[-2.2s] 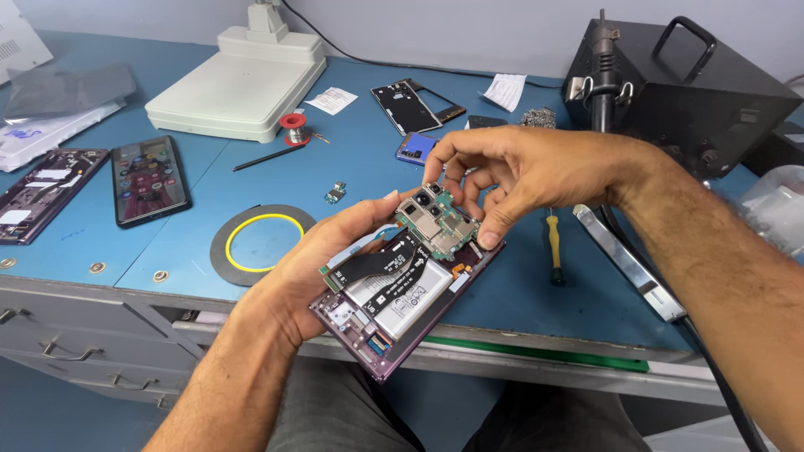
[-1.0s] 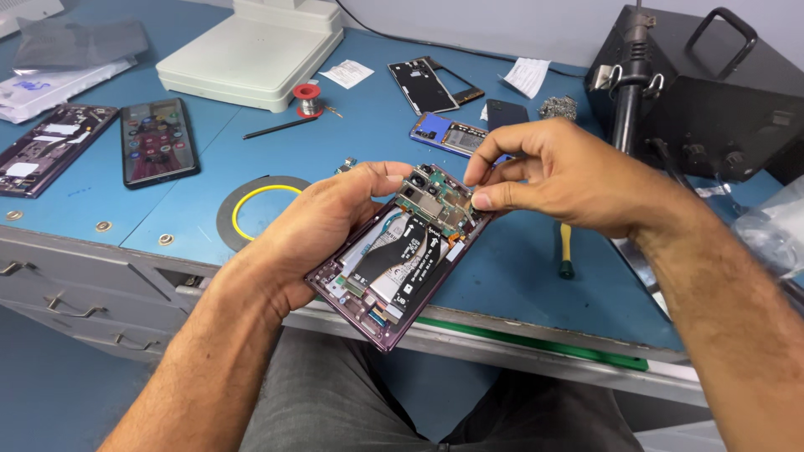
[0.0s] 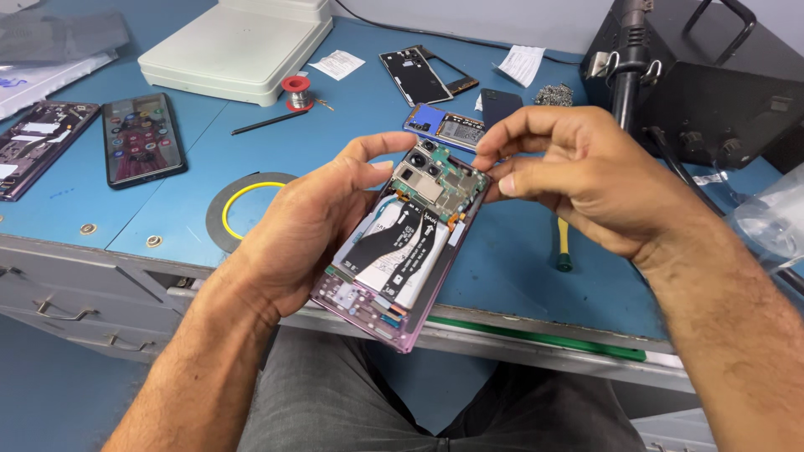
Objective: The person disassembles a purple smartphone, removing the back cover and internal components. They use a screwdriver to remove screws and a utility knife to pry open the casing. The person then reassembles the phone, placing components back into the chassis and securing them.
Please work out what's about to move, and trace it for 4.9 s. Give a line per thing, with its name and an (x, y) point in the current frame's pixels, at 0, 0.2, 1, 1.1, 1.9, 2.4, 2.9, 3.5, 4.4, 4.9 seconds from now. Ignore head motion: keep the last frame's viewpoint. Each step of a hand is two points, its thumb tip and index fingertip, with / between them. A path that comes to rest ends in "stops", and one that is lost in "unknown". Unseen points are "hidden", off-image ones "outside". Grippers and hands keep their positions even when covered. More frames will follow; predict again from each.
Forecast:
purple smartphone chassis: (400, 249) (404, 247) (447, 263) (445, 262) (462, 232) (469, 244) (481, 243) (501, 256) (483, 248) (472, 249)
green motherboard with cameras: (437, 181) (440, 183) (455, 193) (453, 192) (464, 164) (474, 175) (489, 171) (511, 182) (478, 175) (465, 177)
left hand: (380, 165)/(416, 146) (385, 158)/(418, 149) (428, 200)/(463, 191) (445, 206)/(464, 198) (461, 187)/(461, 168) (473, 196)/(466, 173) (486, 197)/(477, 178) (508, 213)/(500, 177) (479, 198)/(474, 176) (472, 196)/(467, 177)
right hand: (503, 183)/(480, 156) (503, 175)/(485, 162) (503, 168)/(501, 165) (509, 159)/(500, 161) (509, 197)/(480, 173) (511, 223)/(489, 184) (525, 221)/(502, 186) (544, 217)/(534, 198) (536, 204)/(499, 190) (512, 197)/(486, 191)

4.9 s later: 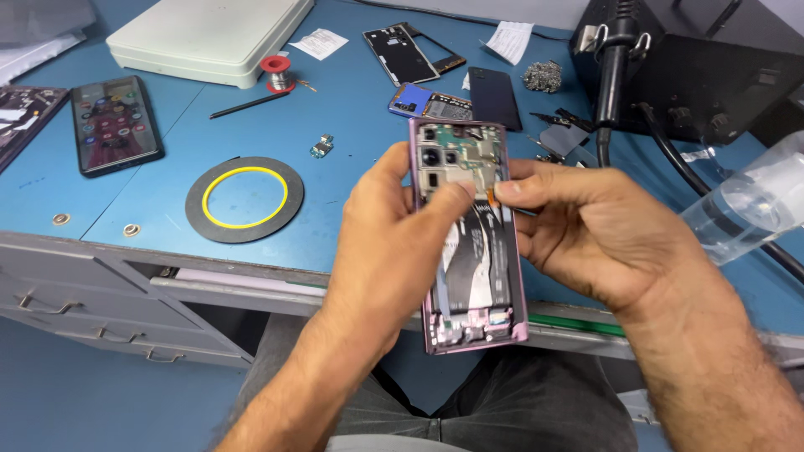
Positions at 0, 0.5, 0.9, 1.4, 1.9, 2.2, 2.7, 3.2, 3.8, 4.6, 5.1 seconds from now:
purple smartphone chassis: (467, 236) (458, 223) (464, 225) (462, 251) (294, 210) (293, 184) (331, 153) (345, 150) (364, 150) (381, 165) (387, 166)
green motherboard with cameras: (460, 161) (450, 150) (460, 153) (456, 180) (260, 160) (257, 131) (291, 106) (311, 103) (335, 97) (357, 111) (363, 111)
small blue-green circuit board: (322, 146) (322, 146) (322, 146) (322, 146) (322, 146) (355, 159) (430, 188) (402, 198) (406, 205) (415, 206) (400, 234)
left hand: (468, 180)/(462, 161) (469, 177)/(460, 147) (474, 186)/(458, 160) (469, 213)/(451, 188) (241, 194)/(269, 174) (224, 223)/(265, 130) (321, 193)/(305, 102) (339, 186)/(326, 104) (373, 141)/(341, 91) (368, 172)/(366, 114) (387, 154)/(371, 112)
right hand: (509, 182)/(482, 175) (503, 137)/(481, 133) (503, 147)/(485, 144) (491, 169)/(480, 168) (332, 137)/(310, 116) (321, 149)/(308, 128) (458, 200)/(454, 169) (436, 200)/(430, 175) (436, 208)/(431, 186) (432, 213)/(429, 184) (437, 231)/(421, 212)

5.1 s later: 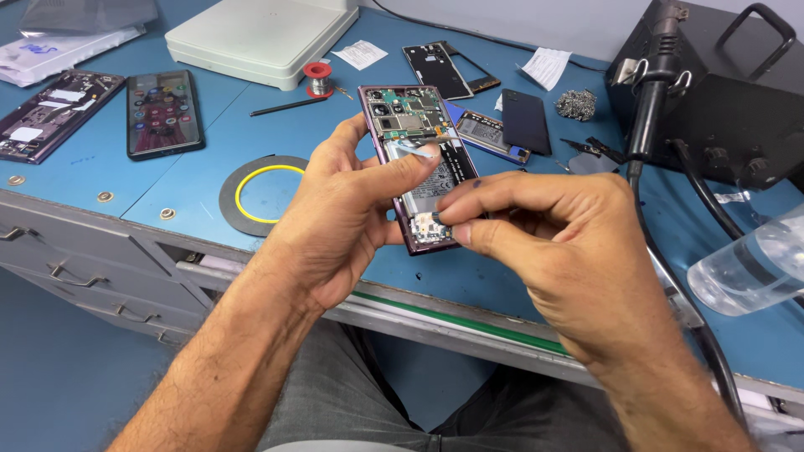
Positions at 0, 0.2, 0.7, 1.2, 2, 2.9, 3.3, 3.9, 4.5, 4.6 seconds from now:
purple smartphone chassis: (422, 166) (423, 167) (419, 173) (414, 166) (416, 146) (291, 171) (321, 152) (337, 143) (347, 143) (350, 141)
green motherboard with cameras: (404, 113) (406, 114) (403, 122) (396, 116) (378, 96) (240, 147) (276, 137) (287, 132) (292, 126) (295, 124)
small blue-green circuit board: (432, 227) (436, 229) (434, 232) (429, 229) (454, 215) (350, 217) (363, 171) (390, 162) (418, 177) (421, 177)
small SIM card tray: (409, 177) (409, 177) (409, 177) (409, 177) (409, 177) (409, 177) (409, 174) (408, 169) (435, 184) (438, 184)
left hand: (425, 154)/(411, 116) (426, 150)/(415, 118) (421, 147)/(417, 125) (421, 146)/(421, 123) (435, 139)/(390, 106) (319, 192)/(262, 148) (345, 159)/(333, 143) (375, 151)/(355, 136) (396, 170)/(347, 129) (400, 171)/(348, 128)
right hand: (465, 229)/(451, 210) (464, 232)/(447, 206) (467, 231)/(445, 214) (443, 269)/(432, 230) (489, 203)/(464, 220) (421, 177)/(417, 159) (419, 184)/(410, 181) (438, 166)/(429, 169) (454, 175)/(450, 176) (457, 176)/(456, 177)

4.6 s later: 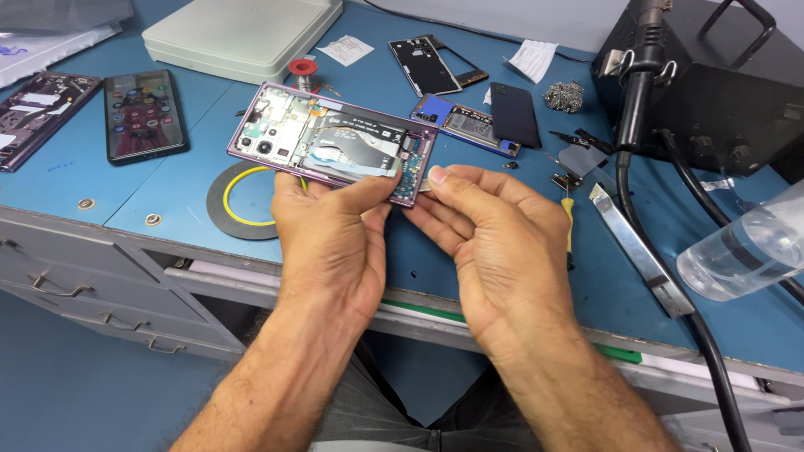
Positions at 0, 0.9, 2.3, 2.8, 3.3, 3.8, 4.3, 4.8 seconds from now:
purple smartphone chassis: (334, 143) (339, 160) (257, 146) (204, 185) (270, 162) (290, 163) (329, 157) (393, 167)
green motherboard with cameras: (276, 127) (279, 155) (184, 145) (126, 187) (208, 172) (225, 164) (267, 143) (349, 130)
small blue-green circuit board: (408, 178) (429, 186) (352, 161) (301, 194) (340, 168) (368, 173) (410, 184) (435, 214)
small SIM card tray: (426, 185) (444, 196) hidden hidden hidden hidden hidden hidden
black stylus pen: (271, 104) (271, 104) hidden hidden (417, 116) (442, 135) (467, 147) hidden
left hand: (387, 173)/(332, 129) (413, 189)/(367, 153) (328, 163)/(294, 136) (276, 195)/(242, 168) (316, 165)/(294, 142) (344, 171)/(326, 145) (388, 181)/(368, 152) (419, 187)/(425, 169)
right hand: (445, 176)/(443, 177) (460, 182)/(449, 181) (375, 143)/(364, 125) (266, 129)/(277, 112) (464, 100)/(467, 94) (492, 123)/(501, 119) (452, 149)/(449, 134) (501, 180)/(484, 164)

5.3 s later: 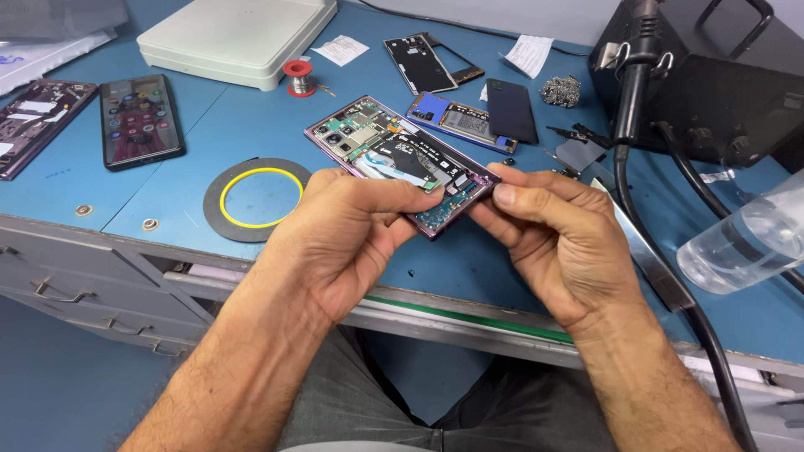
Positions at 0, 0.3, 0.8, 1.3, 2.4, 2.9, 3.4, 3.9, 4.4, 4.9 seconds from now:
purple smartphone chassis: (402, 166) (402, 169) (426, 213) (383, 198) (422, 228) stops
green motherboard with cameras: (354, 129) (358, 132) (396, 164) (345, 158) (373, 216) (380, 212) stops
small blue-green circuit board: (445, 211) (442, 215) (453, 273) (431, 261) (494, 251) (488, 259) stops
yellow screwdriver with green cap: (557, 216) (557, 216) (557, 216) (598, 206) (575, 136) (509, 169) (539, 157) (581, 145) (574, 120) (536, 173)
left hand: (428, 186)/(431, 172) (430, 198)/(430, 178) (439, 263)/(424, 192) (393, 247)/(391, 180) (456, 257)/(463, 275) (435, 261)/(453, 269) (446, 245)/(458, 267) (491, 195)/(481, 191) (512, 202)/(504, 196) (472, 236)/(494, 234)
right hand: (512, 188)/(502, 182) (508, 194)/(496, 186) (577, 194)/(589, 189) (578, 197)/(574, 206) (597, 119)/(628, 98) (513, 149)/(521, 136) (552, 131)/(563, 116) (600, 111)/(607, 97) (570, 95)/(578, 53) (528, 160)/(528, 123)

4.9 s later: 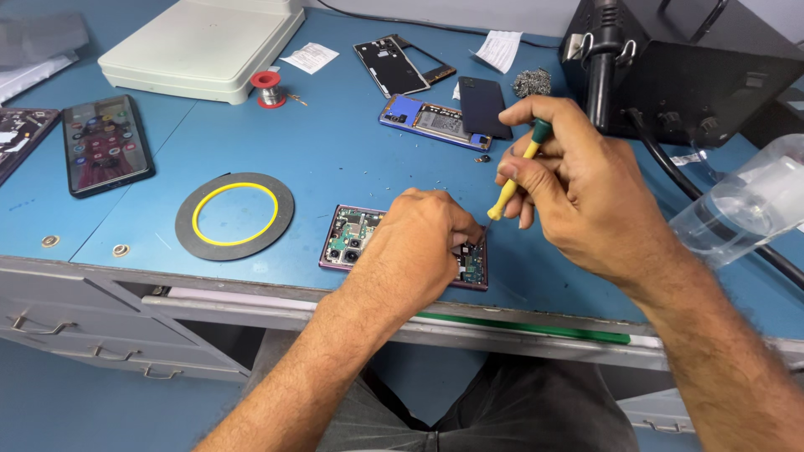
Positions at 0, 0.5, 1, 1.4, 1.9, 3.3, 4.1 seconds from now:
yellow screwdriver with green cap: (515, 177) (508, 186) (507, 184) (501, 184) (525, 166) (586, 140) (585, 158)
left hand: (457, 242)/(479, 239) (454, 243)/(478, 240) (473, 294)/(455, 176) (468, 292)/(457, 167) (448, 263)/(443, 160) (500, 225)/(513, 222) (509, 239)/(520, 238)
right hand: (507, 163)/(504, 126) (505, 178)/(490, 136) (503, 172)/(490, 111) (494, 178)/(482, 117) (523, 156)/(522, 92) (583, 112)/(591, 61) (580, 137)/(587, 86)

